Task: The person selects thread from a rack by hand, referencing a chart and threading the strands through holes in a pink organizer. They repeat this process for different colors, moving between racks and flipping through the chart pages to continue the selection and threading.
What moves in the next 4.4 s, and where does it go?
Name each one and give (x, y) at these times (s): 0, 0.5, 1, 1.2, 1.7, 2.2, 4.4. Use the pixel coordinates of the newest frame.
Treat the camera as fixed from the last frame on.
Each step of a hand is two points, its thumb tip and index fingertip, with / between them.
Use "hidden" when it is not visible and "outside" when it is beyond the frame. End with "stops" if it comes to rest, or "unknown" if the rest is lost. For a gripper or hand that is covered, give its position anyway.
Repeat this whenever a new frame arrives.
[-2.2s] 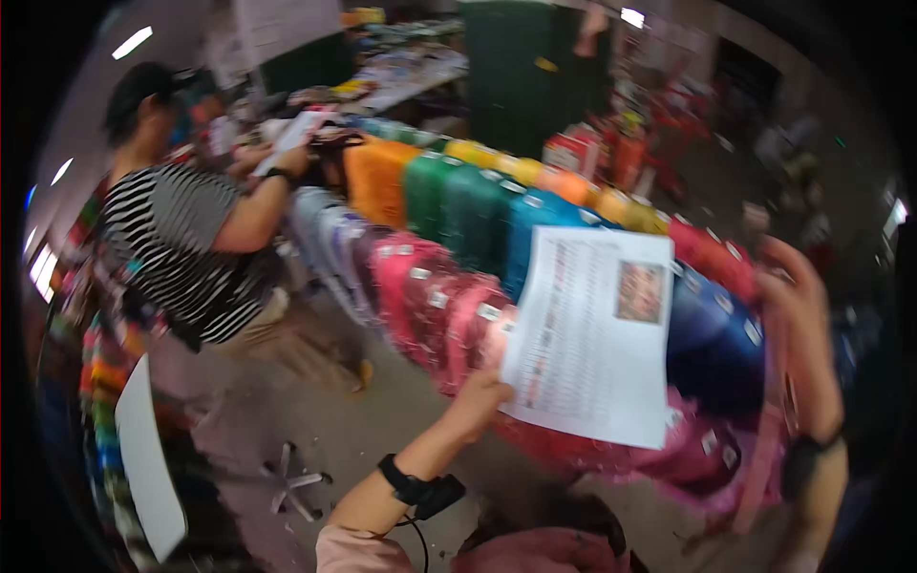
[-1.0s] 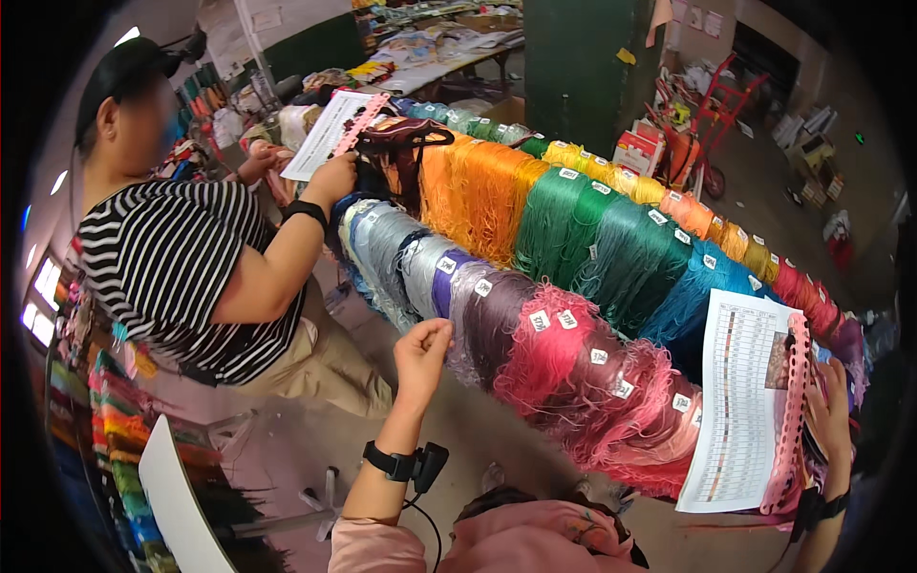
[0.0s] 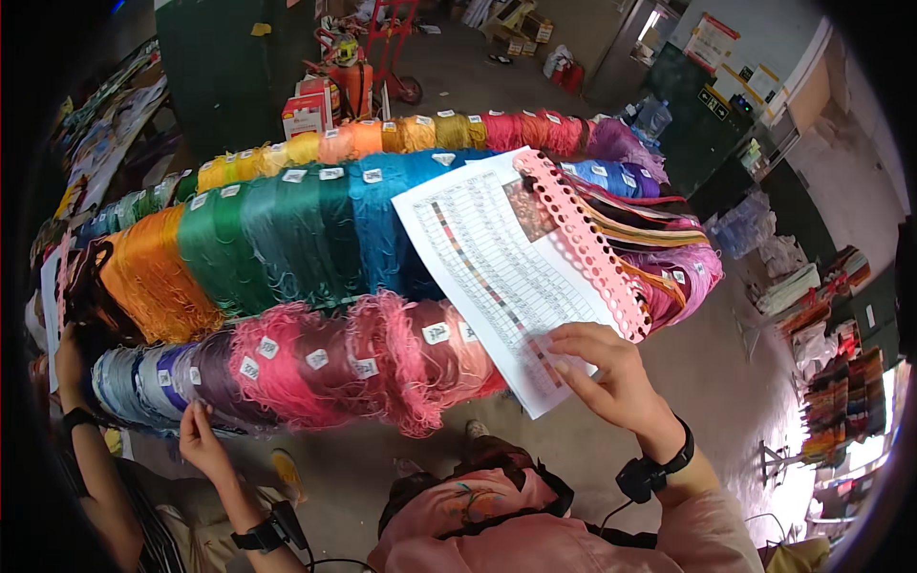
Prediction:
pale lavender thread strand: (193, 398) (180, 406) (176, 414) (178, 417) (177, 423) (179, 427) (622, 117)
left hand: (195, 408)/(195, 400) (180, 414)/(183, 409) (173, 418)/(177, 416) (174, 421)/(177, 418) (169, 428)/(175, 426) (184, 432)/(187, 430) (362, 339)/(354, 297)
right hand: (565, 371)/(557, 345) (575, 370)/(560, 349) (570, 364)/(550, 336) (563, 361)/(541, 327) (561, 369)/(542, 332) (557, 379)/(538, 336) (763, 49)/(759, 44)

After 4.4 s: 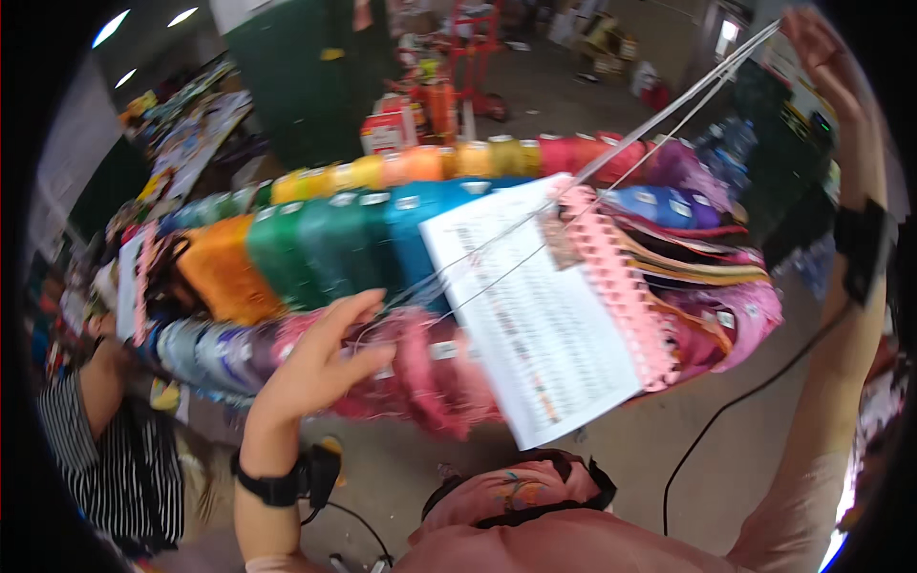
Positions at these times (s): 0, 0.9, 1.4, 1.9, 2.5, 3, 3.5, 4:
pink thread organizer: (619, 284) (611, 288) (610, 288) (607, 293) (608, 295) (606, 294) (607, 277) (611, 233)
pale lavender thread strand: (630, 140) (639, 221) (637, 223) (641, 226) (633, 229) (444, 277) (433, 350) (466, 345)
left hand: (368, 344)/(369, 308) (568, 240)/(578, 245) (545, 228)/(551, 231) (544, 240)/(556, 246) (557, 243)/(571, 238) (359, 269)/(361, 290) (334, 419)/(347, 437) (303, 446)/(310, 456)
right hand: (808, 47)/(802, 40) (589, 226)/(583, 217) (594, 228)/(590, 221) (593, 240)/(590, 230) (591, 240)/(587, 226) (578, 264)/(575, 230) (591, 261)/(584, 234) (598, 250)/(593, 227)

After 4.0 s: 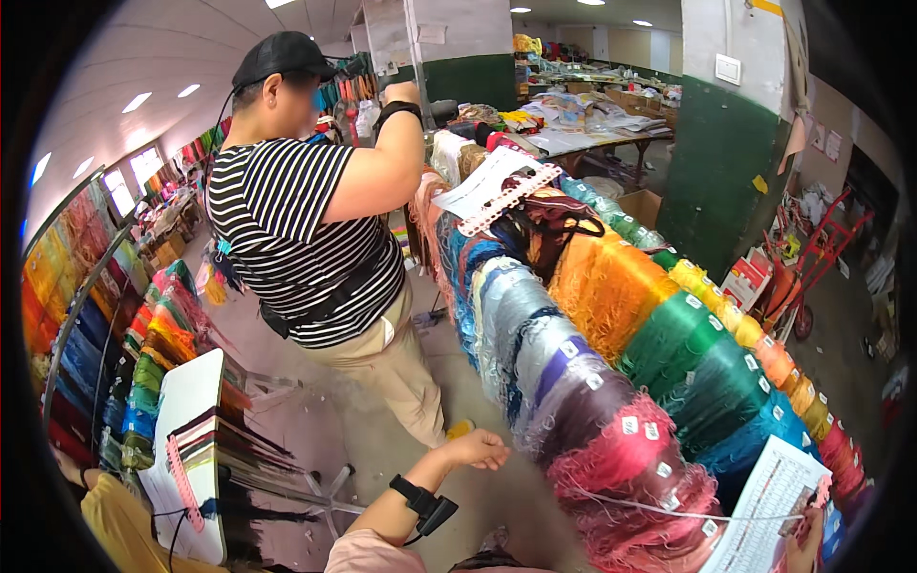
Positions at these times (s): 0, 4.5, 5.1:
left hand: (510, 452)/(503, 461) (453, 234)/(455, 233) (487, 165)/(491, 166)
right hand: (792, 532)/(804, 514) (784, 566)/(814, 538) outside/(812, 553)

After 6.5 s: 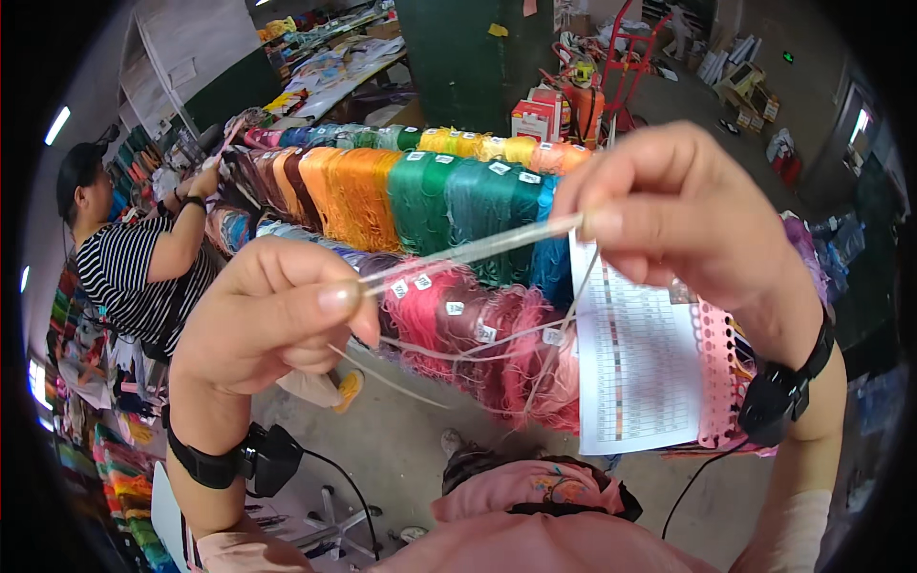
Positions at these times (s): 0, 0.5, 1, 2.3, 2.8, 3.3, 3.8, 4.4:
pink thread organizer: (716, 358) (716, 358) (716, 358) (734, 296) (726, 300) (709, 303) stops
cream thread strand: (473, 251) (486, 119) (635, 165) (768, 278) (760, 287) (757, 289) (574, 273) (574, 273)
left hand: (341, 292)/(369, 338) (404, 270)/(419, 290) (491, 289)/(500, 284) (686, 293)/(687, 300) (699, 310)/(702, 301) (689, 298)/(684, 307) (395, 271)/(397, 268) (564, 420)/(544, 401)

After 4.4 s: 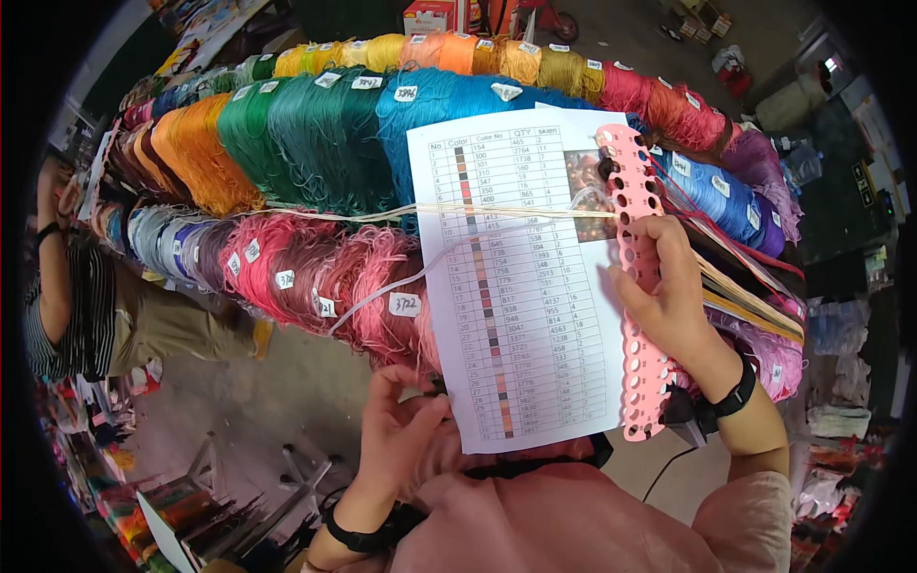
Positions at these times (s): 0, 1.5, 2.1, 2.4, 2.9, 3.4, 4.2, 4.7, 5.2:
printed color chart: (524, 284) (238, 204) (224, 209) (208, 191) stops
pink thread organizer: (640, 284) (332, 16) (283, 176) (287, 155) (280, 157) (206, 181) (217, 193) stops
pale lavender thread strand: (415, 275) (202, 231) hidden hidden hidden hidden hidden hidden (185, 244)
cream thread strand: (423, 209) (183, 172) hidden hidden hidden hidden hidden hidden (190, 183)
peach thread strand: hidden hidden hidden hidden hidden (108, 246) (106, 279) (93, 226) (225, 239)
left hand: (441, 404)/(413, 378) (239, 274)/(255, 259) (124, 272)/(127, 269) (114, 247)/(114, 248) (110, 243)/(115, 239) (107, 249)/(110, 245) (111, 282)/(112, 281) (120, 302)/(118, 294) (171, 293)/(175, 284)
right hand: (617, 274)/(636, 231) outside (287, 178)/(277, 147) (274, 183)/(281, 133) (256, 171)/(262, 118) (190, 183)/(171, 155) (103, 277)/(104, 276) unknown

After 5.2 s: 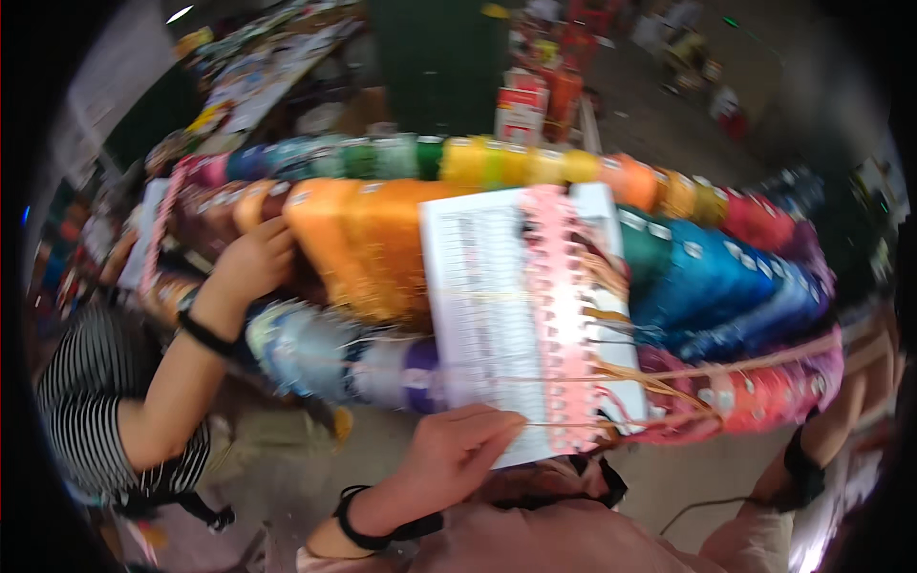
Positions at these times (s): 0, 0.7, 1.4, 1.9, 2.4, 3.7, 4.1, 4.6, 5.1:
printed color chart: (502, 324) (502, 324) (502, 324) (502, 324) (502, 324) (509, 337) (480, 424) (373, 535) outside
pink thread organizer: (562, 318) (573, 315) (567, 319) (563, 326) (562, 327) (594, 321) (667, 391) (470, 525) outside
pale lavender thread strand: (480, 378) (480, 378) (480, 378) (480, 378) (480, 378) (505, 361) (547, 431) outside outside
cream thread strand: (480, 294) (480, 294) (480, 294) (480, 294) (480, 294) (496, 308) (482, 387) hidden hidden
peach thread strand: (673, 374) (582, 291) (559, 283) (562, 311) (418, 201) (458, 267) (520, 302) (434, 545) hidden
left hand: (506, 433)/(516, 422) (535, 332)/(539, 319) (542, 298)/(547, 295) (555, 327)/(555, 321) (156, 53)/(172, 35) (495, 437)/(502, 431) (449, 522)/(448, 521) outside outside

